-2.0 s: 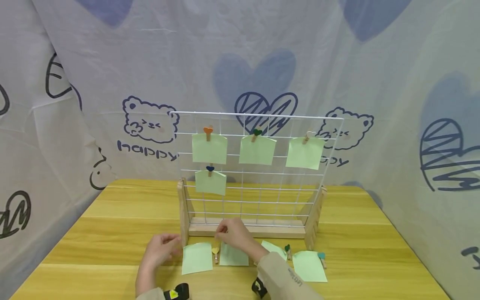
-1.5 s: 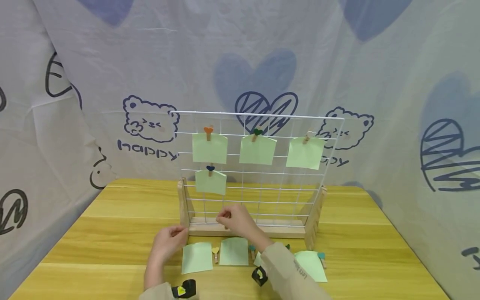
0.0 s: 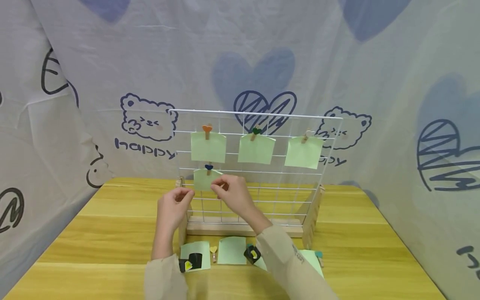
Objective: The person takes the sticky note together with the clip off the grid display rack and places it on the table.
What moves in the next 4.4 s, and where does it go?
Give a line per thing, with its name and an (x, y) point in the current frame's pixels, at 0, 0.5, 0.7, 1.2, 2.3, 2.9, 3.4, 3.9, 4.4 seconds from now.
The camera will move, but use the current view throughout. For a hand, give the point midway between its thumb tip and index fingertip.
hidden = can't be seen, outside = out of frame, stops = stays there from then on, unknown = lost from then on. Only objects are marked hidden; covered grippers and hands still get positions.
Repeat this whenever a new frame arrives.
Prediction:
left hand: (194, 190) (193, 181) (192, 179) (193, 176) stops
right hand: (211, 184) (211, 175) (210, 174) (209, 167) stops

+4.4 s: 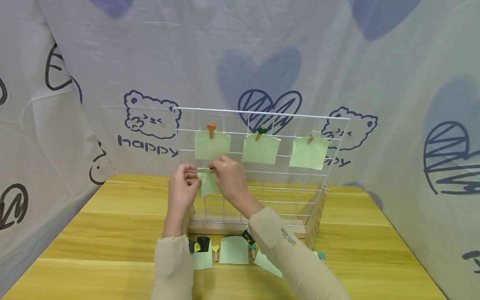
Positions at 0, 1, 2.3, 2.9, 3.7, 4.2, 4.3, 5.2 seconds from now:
light green sticky note: (209, 183) (210, 184) (208, 197) (207, 208) (200, 225) (193, 237) (192, 240) (188, 269)
blue heart clip: (212, 170) (213, 169) (225, 179) (227, 187) (225, 204) (225, 213) (224, 217) (223, 234)
left hand: (199, 173) (198, 176) (195, 187) (194, 196) (187, 210) (180, 222) (180, 226) (173, 253)
right hand: (210, 167) (213, 166) (224, 176) (225, 184) (223, 198) (223, 207) (222, 211) (221, 226)

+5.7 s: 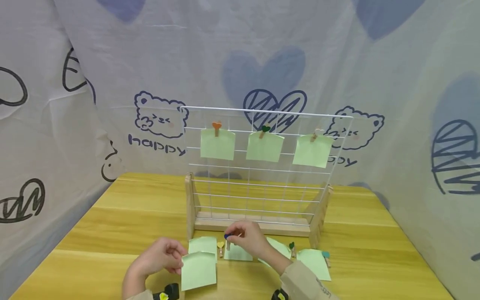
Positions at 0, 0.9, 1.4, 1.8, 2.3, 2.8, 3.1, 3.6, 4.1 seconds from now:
light green sticky note: (199, 271) (198, 285) stops
blue heart clip: (227, 240) (224, 269) (224, 275) (224, 277) stops
left hand: (185, 255) (187, 268) (187, 272) (187, 272) (183, 266) (191, 248) (199, 240) (212, 229) (224, 224)
right hand: (225, 232) (223, 259) (222, 265) (223, 267) (222, 265) (226, 255) (230, 250) (237, 243) (245, 235)

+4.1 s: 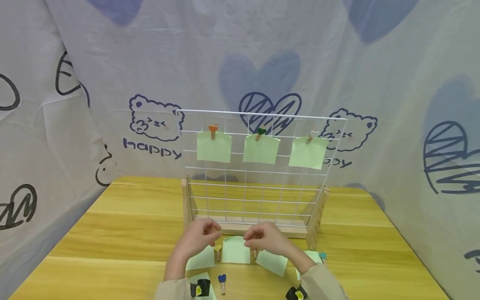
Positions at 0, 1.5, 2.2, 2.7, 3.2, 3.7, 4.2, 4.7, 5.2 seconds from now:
left hand: (221, 227) (253, 204) (269, 197) (276, 186) (281, 176) (288, 166) (291, 158) (294, 152) (295, 154)
right hand: (243, 237) (276, 200) (287, 182) (293, 171) (300, 159) (304, 151) (312, 137) (317, 130) (312, 131)

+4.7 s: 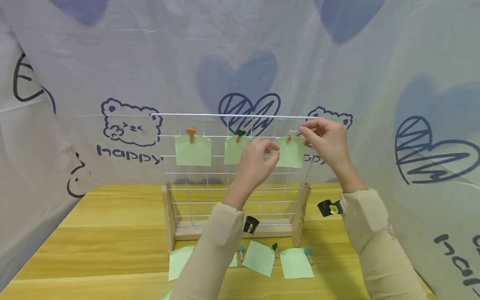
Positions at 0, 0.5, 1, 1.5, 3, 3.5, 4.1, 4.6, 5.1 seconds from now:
light green sticky note: (290, 153) (290, 153) (289, 153) (290, 154) (289, 153) (288, 155) (285, 160) (279, 167) (273, 178)
white heart clip: (292, 135) (291, 134) (290, 136) (290, 136) (290, 138) (295, 131) (297, 133) (299, 137) (297, 150)
left hand: (274, 152) (276, 154) (273, 152) (276, 150) (273, 149) (272, 151) (269, 157) (263, 163) (257, 171)
right hand: (295, 129) (291, 130) (286, 131) (285, 131) (289, 134) (297, 129) (297, 130) (297, 137) (295, 146)

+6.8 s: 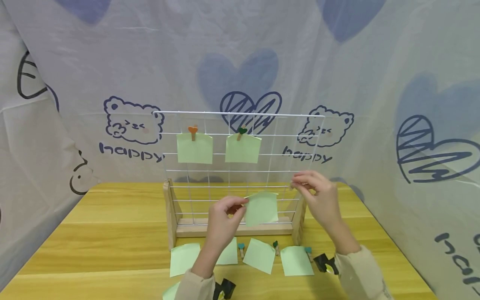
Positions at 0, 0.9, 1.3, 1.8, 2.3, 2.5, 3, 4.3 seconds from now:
light green sticky note: (261, 209) (254, 226) (247, 233) (237, 242) (234, 258) (233, 263) (234, 277) (239, 287)
white heart clip: (291, 185) (279, 210) (277, 217) (275, 229) (269, 248) (267, 256) (265, 274) (262, 285)
left hand: (246, 201) (239, 216) (234, 222) (224, 233) (223, 246) (223, 250) (224, 262) (225, 275)
right hand: (289, 180) (275, 206) (273, 212) (270, 223) (264, 239) (262, 246) (261, 261) (257, 274)

